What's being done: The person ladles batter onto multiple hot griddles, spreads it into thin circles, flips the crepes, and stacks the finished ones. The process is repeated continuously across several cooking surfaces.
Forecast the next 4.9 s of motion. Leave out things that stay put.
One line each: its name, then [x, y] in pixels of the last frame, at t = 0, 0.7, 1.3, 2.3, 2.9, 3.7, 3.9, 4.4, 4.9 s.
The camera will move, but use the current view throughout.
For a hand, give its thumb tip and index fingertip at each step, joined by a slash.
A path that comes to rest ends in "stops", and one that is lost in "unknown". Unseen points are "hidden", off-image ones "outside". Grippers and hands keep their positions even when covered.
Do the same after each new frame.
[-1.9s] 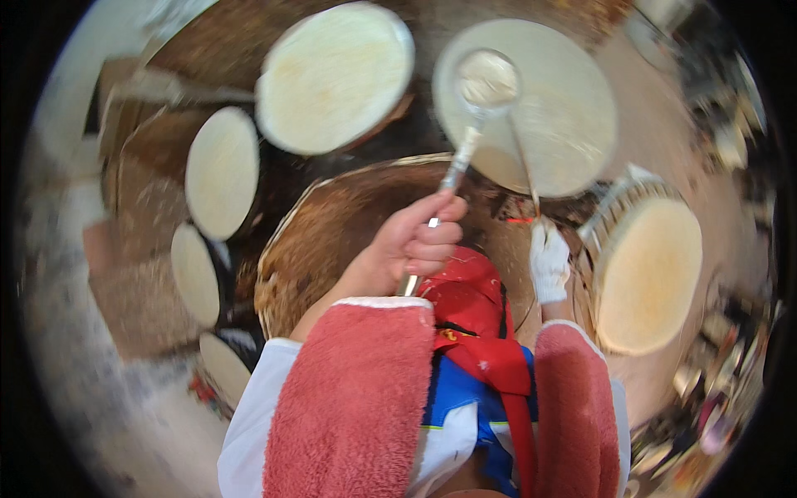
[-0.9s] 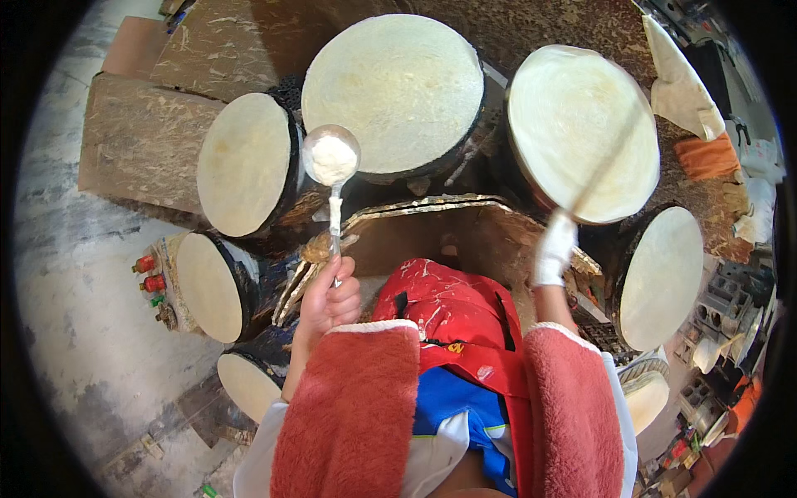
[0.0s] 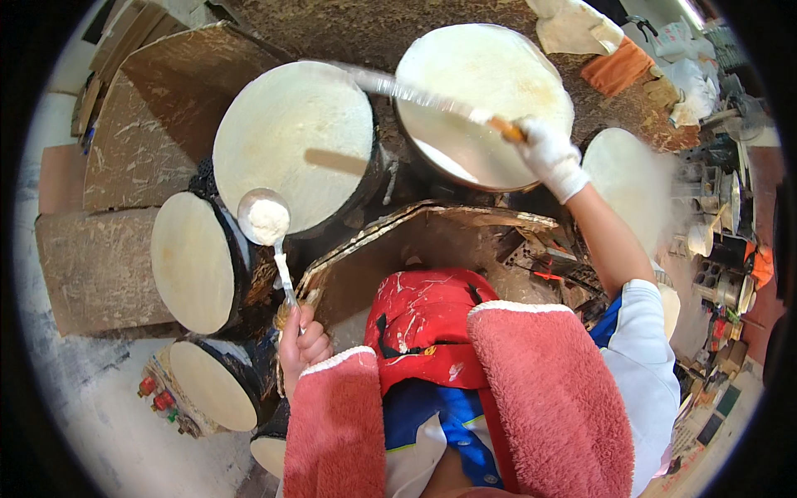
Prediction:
metal ladle: [279, 255] [462, 237] [568, 290] [415, 477] [418, 465] outside outside [391, 442] [375, 301]
long wooden spreader stick: [417, 96] [729, 347] [643, 392] [387, 468] [420, 469] outside [410, 491] [398, 310] [577, 112]
thin round crepe: [486, 100] [686, 294] [639, 337] hidden hidden hidden hidden hidden [648, 332]
left hand: [292, 305]/[298, 324] [436, 280]/[442, 304] [539, 324]/[542, 345] [431, 469]/[441, 471] [419, 463]/[430, 466] outside outside [405, 454]/[416, 466] [373, 353]/[373, 380]
right hand: [508, 137]/[510, 135] [692, 338]/[686, 343] [618, 384]/[612, 385] [421, 453]/[407, 447] [437, 466]/[435, 458] outside [418, 463]/[407, 474] [476, 351]/[467, 336] [551, 182]/[550, 182]

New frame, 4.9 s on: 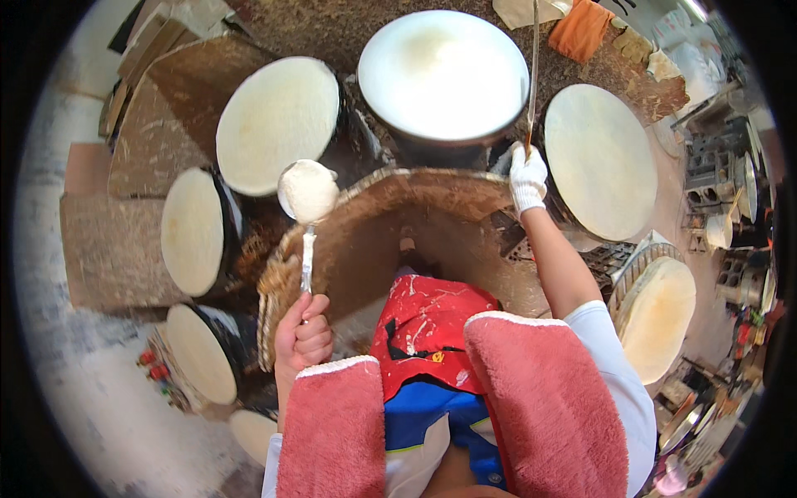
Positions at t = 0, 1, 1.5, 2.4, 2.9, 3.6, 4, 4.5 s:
metal ladle: [309, 239] [463, 82] outside [242, 75] [227, 100] [215, 157] [220, 196] [216, 173]
long wooden spreader stick: [534, 75] [502, 113] [494, 76] [465, 61] [441, 54] [428, 44] [421, 54] [418, 140]
left hand: [307, 292]/[302, 317] [451, 97]/[442, 105] outside/[349, 12] [253, 110]/[249, 129] [243, 131]/[242, 150] [242, 189]/[249, 207] [251, 228]/[262, 245] [236, 207]/[239, 228]
right hand: [517, 147]/[520, 150] [472, 164]/[483, 160] [467, 118]/[473, 118] [471, 107]/[478, 110] [478, 102]/[479, 101] [479, 76]/[477, 74] [482, 81]/[477, 73] [481, 190]/[477, 175]

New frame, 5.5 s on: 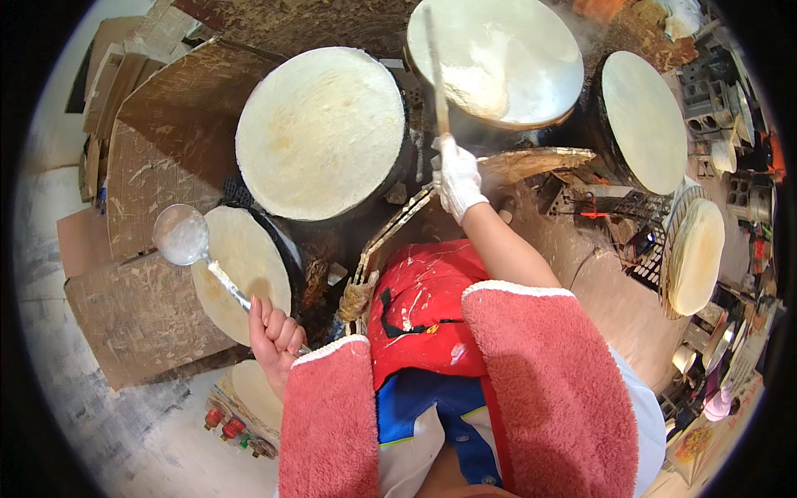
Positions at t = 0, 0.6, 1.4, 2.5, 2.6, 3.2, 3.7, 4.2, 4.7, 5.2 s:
metal ladle: [218, 271] [237, 229] [329, 186] [515, 91] [514, 75] [497, 71] [492, 84] [271, 337] [293, 359] [256, 360]
long wooden spreader stick: [437, 77] [475, 109] [558, 91] [547, 76] [573, 63] [535, 77] [495, 120] [348, 149] [248, 212] outside
thin round crepe: [321, 133] [321, 133] [321, 133] [321, 133] [321, 133] [321, 133] [321, 133] [321, 133] [321, 133] outside
left hand: [249, 298]/[260, 325] [269, 265]/[277, 296] [360, 235]/[373, 269] [517, 119]/[515, 136] [516, 102]/[520, 117] [510, 101]/[511, 115] [494, 130]/[505, 151] [319, 376]/[344, 392] [316, 386]/[328, 401] [327, 422]/[343, 433]
right hand: [449, 135]/[437, 151] [492, 172]/[477, 186] [580, 155]/[567, 174] [574, 126]/[562, 134] [583, 123]/[572, 132] [552, 138]/[540, 160] [547, 155]/[544, 152] [422, 188]/[419, 164] [316, 189]/[318, 183] outside

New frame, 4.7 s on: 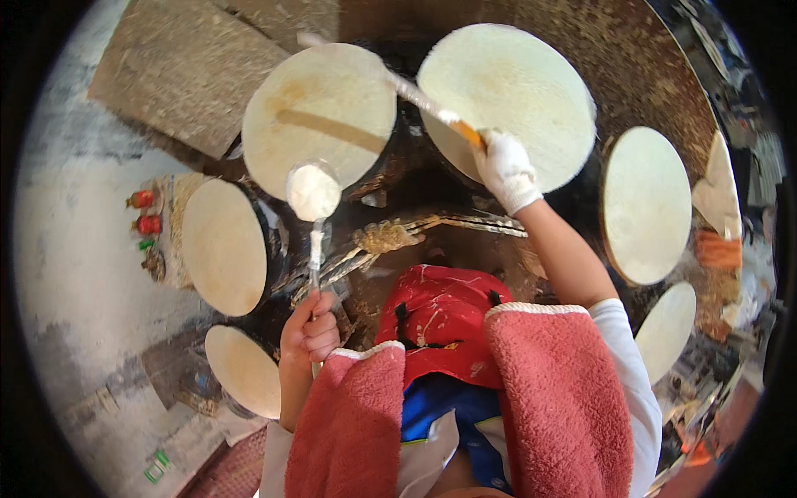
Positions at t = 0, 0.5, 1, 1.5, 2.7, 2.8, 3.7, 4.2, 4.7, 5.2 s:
metal ladle: [316, 243] [341, 231] [596, 341] [605, 377] [352, 423] [363, 415] outside [331, 456] [444, 302] [555, 134]
long wooden spreader stick: [405, 90] [766, 238] [637, 497] [555, 490] [334, 420] [348, 419] [297, 488] [309, 375] [589, 242] [573, 147]
thin round crepe: [508, 106] [667, 152] [642, 424] [584, 430] hidden hidden hidden hidden [609, 445] [609, 445]
left hand: [312, 286]/[311, 311] [342, 351]/[335, 369] [561, 360]/[551, 379] [579, 393]/[570, 410] [367, 420]/[373, 427] [370, 411]/[376, 419] outside [360, 463]/[372, 473] [437, 332]/[424, 361] [560, 161]/[549, 167]
right hand: [477, 143]/[479, 140] [722, 223]/[717, 223] [632, 478]/[632, 472] [547, 468]/[542, 465] [359, 414]/[358, 408] [372, 417]/[372, 410] [332, 469]/[322, 474] [413, 398]/[398, 388] [558, 316]/[563, 300] [543, 208]/[545, 200]

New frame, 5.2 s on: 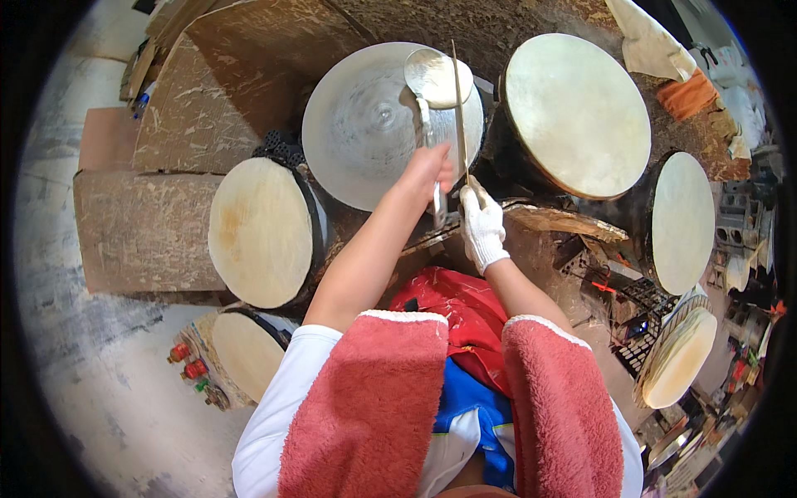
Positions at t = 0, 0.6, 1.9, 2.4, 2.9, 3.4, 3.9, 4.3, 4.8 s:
metal ladle: [426, 122] [218, 120] [214, 250] [227, 283] [253, 326] [243, 311] [215, 357] [213, 362] [211, 347]
long wooden spreader stick: [461, 115] [443, 91] [368, 111] [362, 125] [368, 141] [391, 194] [331, 166] [357, 166] [403, 164]
left hand: [448, 141]/[439, 154] [242, 147]/[239, 174] [247, 276]/[256, 297] [260, 303]/[273, 321] [290, 341]/[308, 359] [272, 329]/[285, 350] [241, 371]/[251, 389] [235, 374]/[245, 391] [233, 361]/[241, 379]
right hand: [466, 190]/[469, 179] [438, 154]/[447, 153] [433, 134]/[432, 125] [435, 124]/[428, 116] [440, 121]/[429, 114] [475, 218]/[467, 203] [343, 224]/[347, 231] [368, 236]/[361, 245] [397, 219]/[382, 231]

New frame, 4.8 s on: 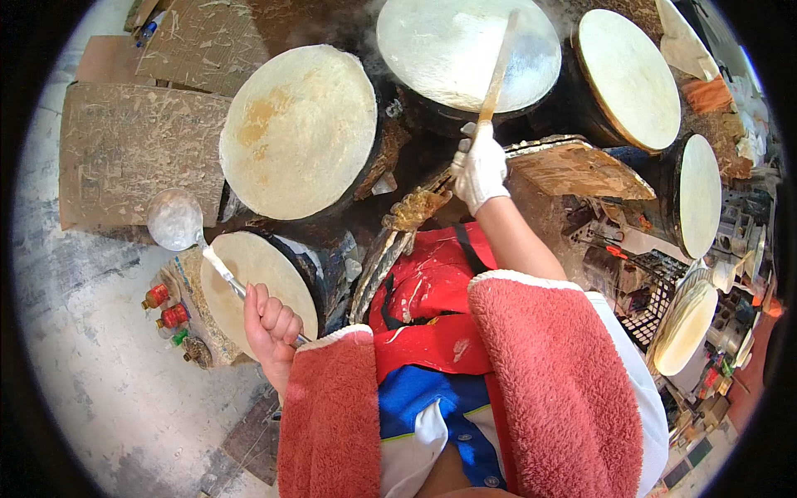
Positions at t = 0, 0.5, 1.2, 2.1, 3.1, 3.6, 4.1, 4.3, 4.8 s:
metal ladle: [217, 263] [239, 233] [299, 186] [355, 150] [472, 63] [468, 83] [297, 335] [276, 376] [270, 382]
long wooden spreader stick: [498, 71] [512, 64] [506, 133] [522, 49] [516, 59] [493, 88] [346, 114] [314, 118] [336, 4]
thin round crepe with browned patch: [299, 132] [299, 132] [299, 132] [299, 132] [299, 132] [299, 132] [299, 132] [299, 132] [310, 119]
left hand: [245, 284]/[257, 311] [270, 261]/[280, 292] [335, 224]/[349, 262] [397, 204]/[417, 240] [492, 91]/[487, 102] [478, 130]/[488, 154] [338, 365]/[361, 382] [335, 403]/[359, 415] [305, 414]/[324, 426]
right hand: [480, 125]/[460, 136] [521, 130]/[506, 145] [564, 178]/[550, 197] [572, 106]/[561, 120] [545, 120]/[534, 147] [545, 129]/[546, 125] [417, 159]/[426, 159] [351, 165]/[363, 180] [364, 62]/[388, 64]

